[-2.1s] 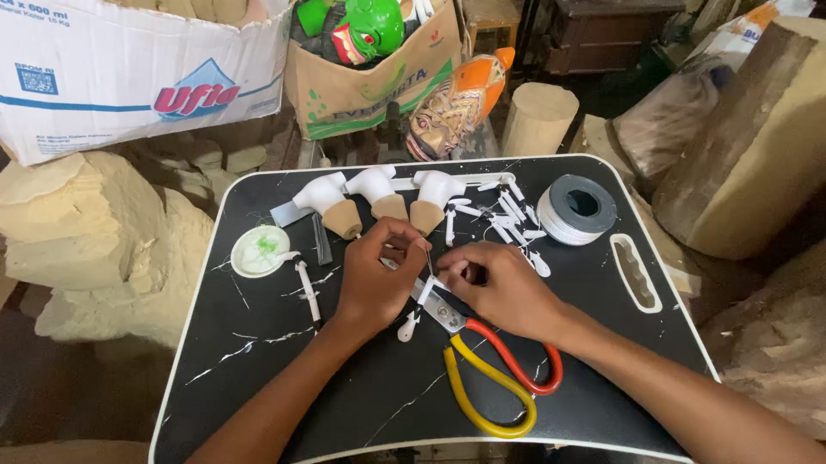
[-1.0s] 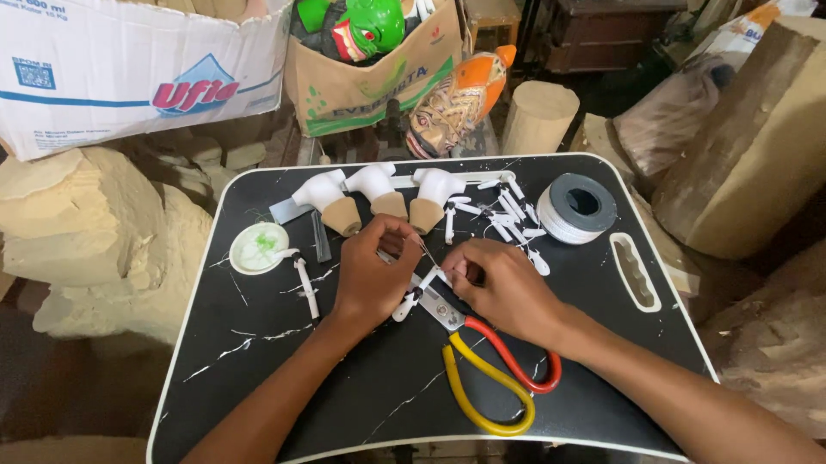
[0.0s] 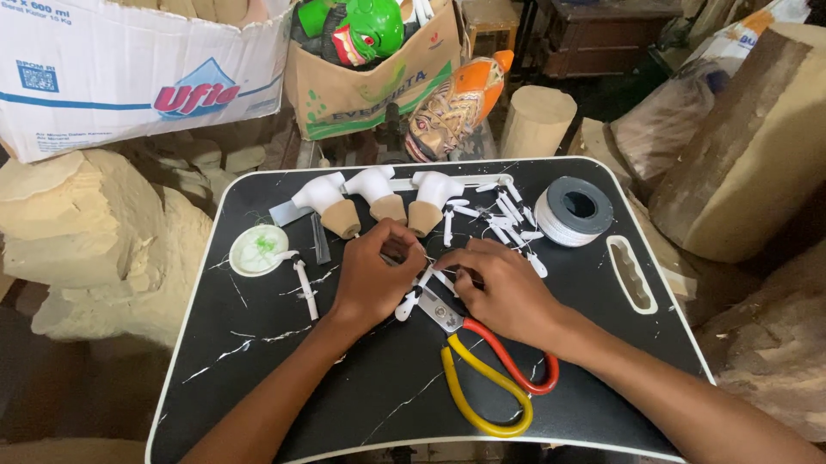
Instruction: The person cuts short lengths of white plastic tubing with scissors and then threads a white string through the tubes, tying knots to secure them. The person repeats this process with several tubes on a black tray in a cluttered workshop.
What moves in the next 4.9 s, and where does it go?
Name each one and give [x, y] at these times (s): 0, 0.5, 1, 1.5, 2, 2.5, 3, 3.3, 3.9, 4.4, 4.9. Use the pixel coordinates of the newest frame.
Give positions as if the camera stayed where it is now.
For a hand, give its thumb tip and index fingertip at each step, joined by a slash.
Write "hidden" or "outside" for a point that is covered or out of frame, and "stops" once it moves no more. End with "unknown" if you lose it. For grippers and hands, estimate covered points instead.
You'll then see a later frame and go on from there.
scissors with red and yellow handles: [470, 349] [470, 349] [470, 349] [470, 349] [470, 349] [470, 349] [470, 349] [470, 349] [470, 349] [490, 339] [514, 327]
linked white plastic tubes: [427, 276] [427, 275] [427, 274] [427, 275] [428, 276] [428, 268] [423, 260] [421, 258] [417, 268] [409, 269] [406, 264]
white string: [431, 263] [429, 262] [431, 261] [430, 260] [435, 264] [440, 259] [435, 252] [476, 271] [478, 281] [470, 274] [469, 271]
left hand: [415, 243]/[415, 243] [417, 244]/[429, 243] [425, 248]/[426, 236] [422, 245]/[427, 235] [426, 245]/[432, 239] [419, 241]/[424, 233] [405, 234]/[414, 227] [406, 231]/[413, 227] [407, 230]/[413, 226] [402, 229]/[408, 224] [395, 222]/[400, 221]
right hand: [462, 274]/[440, 269] [460, 278]/[440, 271] [461, 276]/[439, 266] [461, 276]/[437, 266] [467, 280]/[440, 272] [462, 263]/[455, 255] [456, 276]/[452, 269] [479, 394]/[482, 315] [502, 393]/[490, 342] [536, 384]/[494, 328] [529, 413]/[527, 321]

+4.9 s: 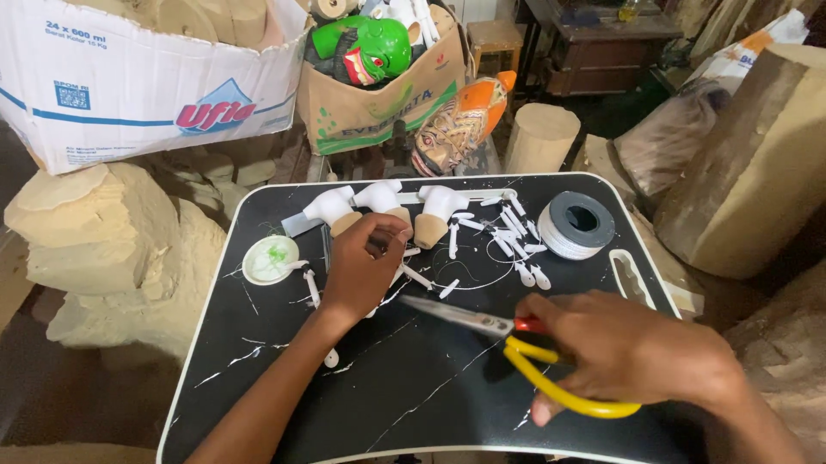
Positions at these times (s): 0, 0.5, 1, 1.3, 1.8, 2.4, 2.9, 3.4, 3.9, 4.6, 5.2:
scissors with red and yellow handles: [519, 335] [516, 304] [509, 307] [509, 307] [502, 306] [497, 305] [499, 310] [491, 308] [486, 306] [509, 304] [508, 299]
left hand: [404, 234]/[409, 233] [406, 235]/[412, 230] [405, 236]/[410, 231] [406, 236]/[412, 229] [409, 243]/[417, 230] [420, 248]/[427, 233] [420, 250]/[429, 233] [423, 251]/[430, 234] [417, 248]/[426, 231] [396, 240]/[404, 228] [402, 239]/[410, 230]
right hand: [533, 422]/[531, 331] [517, 373]/[533, 301] [515, 375]/[526, 309] [515, 377]/[528, 315] [506, 375]/[514, 304] [494, 375]/[507, 308] [496, 376]/[510, 316] [484, 361]/[501, 312] [479, 358]/[498, 313] [502, 358]/[521, 309] [501, 353]/[522, 306]

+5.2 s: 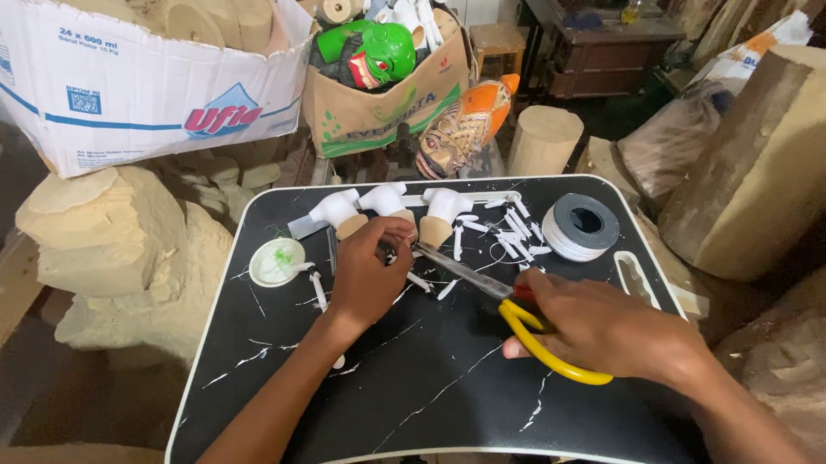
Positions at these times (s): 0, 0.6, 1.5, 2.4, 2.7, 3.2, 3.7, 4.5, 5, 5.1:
scissors with red and yellow handles: [511, 299] [512, 295] [493, 288] [490, 290] stops
left hand: [405, 241]/[413, 231] [402, 235]/[398, 221] [399, 240]/[394, 210] [401, 239]/[399, 211] [403, 240]/[400, 214] [399, 243]/[392, 207] [399, 243]/[394, 209] [401, 243]/[396, 213] stops
right hand: [505, 353]/[525, 306] [517, 330]/[531, 313] [496, 313]/[499, 305] [489, 309]/[493, 309] [488, 308]/[492, 306] [491, 310]/[496, 304] [489, 310]/[492, 303] stops

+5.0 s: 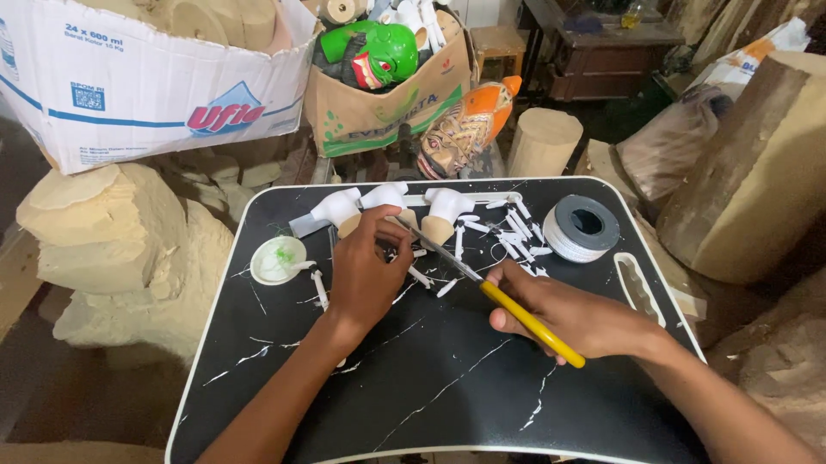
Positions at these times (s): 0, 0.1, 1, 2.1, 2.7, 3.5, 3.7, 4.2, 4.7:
left hand: [403, 241]/[399, 211] [404, 239]/[398, 216] [405, 244]/[397, 206] [400, 238]/[392, 201] [400, 237]/[393, 203] [410, 236]/[408, 204] [408, 238]/[408, 205] [396, 233]/[388, 197] [394, 232]/[385, 196]
right hand: [488, 314]/[490, 302] [488, 313]/[489, 301] [489, 308]/[483, 301] [493, 308]/[481, 310] [496, 301]/[484, 309] [504, 299]/[491, 306] stops

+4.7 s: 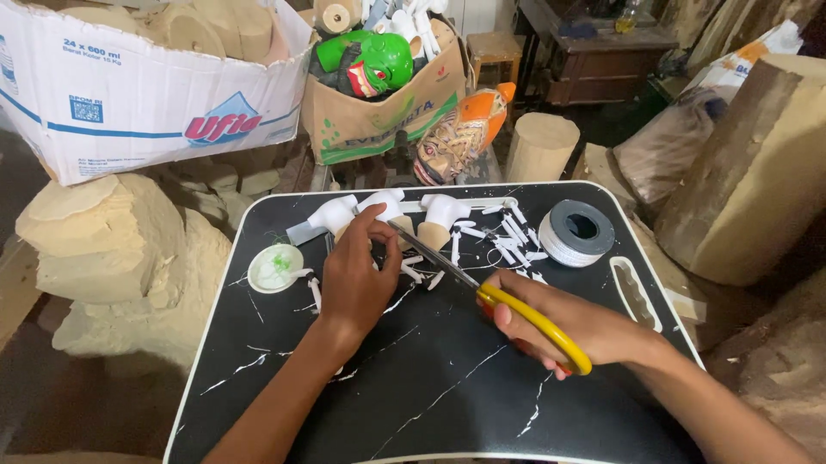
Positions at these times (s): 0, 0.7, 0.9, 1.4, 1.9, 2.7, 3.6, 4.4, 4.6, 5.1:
scissors with red and yellow handles: [487, 291] [485, 292] [485, 293] [485, 293] [490, 281] [499, 317] [493, 338] stops
linked white plastic tubes: [412, 269] [412, 270] [413, 269] [412, 270] [413, 269] [395, 255] [416, 270] [428, 266] [422, 266] [439, 257]
white string: [476, 267] [476, 268] [476, 268] [475, 268] [476, 263] [473, 250] [467, 254] [440, 259] [432, 260] [461, 238]
left hand: [389, 239]/[380, 203] [393, 240]/[385, 205] [393, 240]/[385, 205] [391, 236]/[386, 206] [393, 241]/[390, 226] [374, 223]/[358, 213] [411, 243]/[396, 223] [427, 245]/[412, 223] [414, 236]/[397, 217] [415, 237]/[402, 220]
right hand: [499, 312]/[486, 323] [497, 308]/[488, 327] [501, 304]/[483, 323] [498, 301]/[488, 328] [501, 284]/[486, 319] [505, 392]/[508, 314] [456, 296]/[460, 279] [431, 275]/[435, 264] [436, 268]/[439, 265] [504, 233]/[510, 234]

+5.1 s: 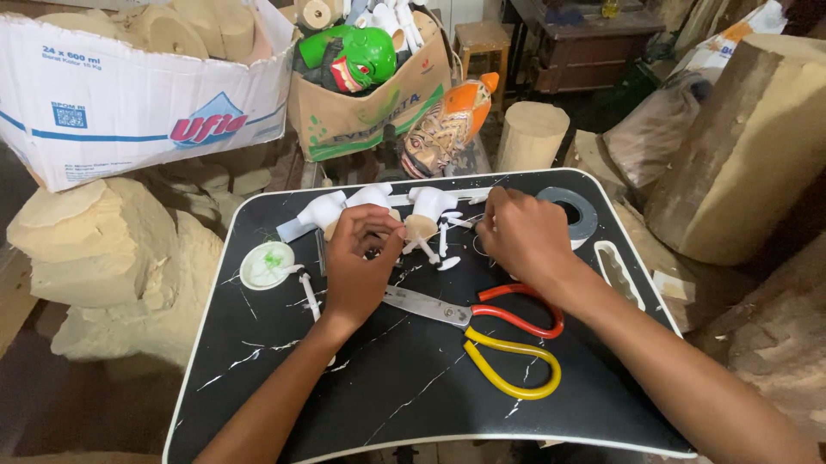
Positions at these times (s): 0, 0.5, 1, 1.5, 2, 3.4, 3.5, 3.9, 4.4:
linked white plastic tubes: [425, 247] [417, 267] [420, 258] [416, 251] [415, 251] [438, 261] [438, 256] [431, 232] [436, 236]
white string: [447, 228] [437, 231] [419, 243] [435, 230] [431, 232] [439, 236] [438, 235] [435, 243] [431, 250]
left hand: [401, 229]/[387, 212] [412, 235]/[399, 220] [419, 238]/[417, 217] [424, 242]/[425, 231] [415, 243]/[410, 222] [431, 248]/[426, 230] [431, 247]/[423, 228] [425, 241]/[419, 226] [422, 241]/[429, 237]
right hand: [489, 221]/[495, 223] [457, 235]/[447, 217] [428, 249]/[422, 246] [442, 237]/[431, 231] [453, 226]/[444, 219] [456, 236]/[439, 232] [455, 234]/[438, 232] [450, 249]/[439, 250] [441, 255]/[435, 253]

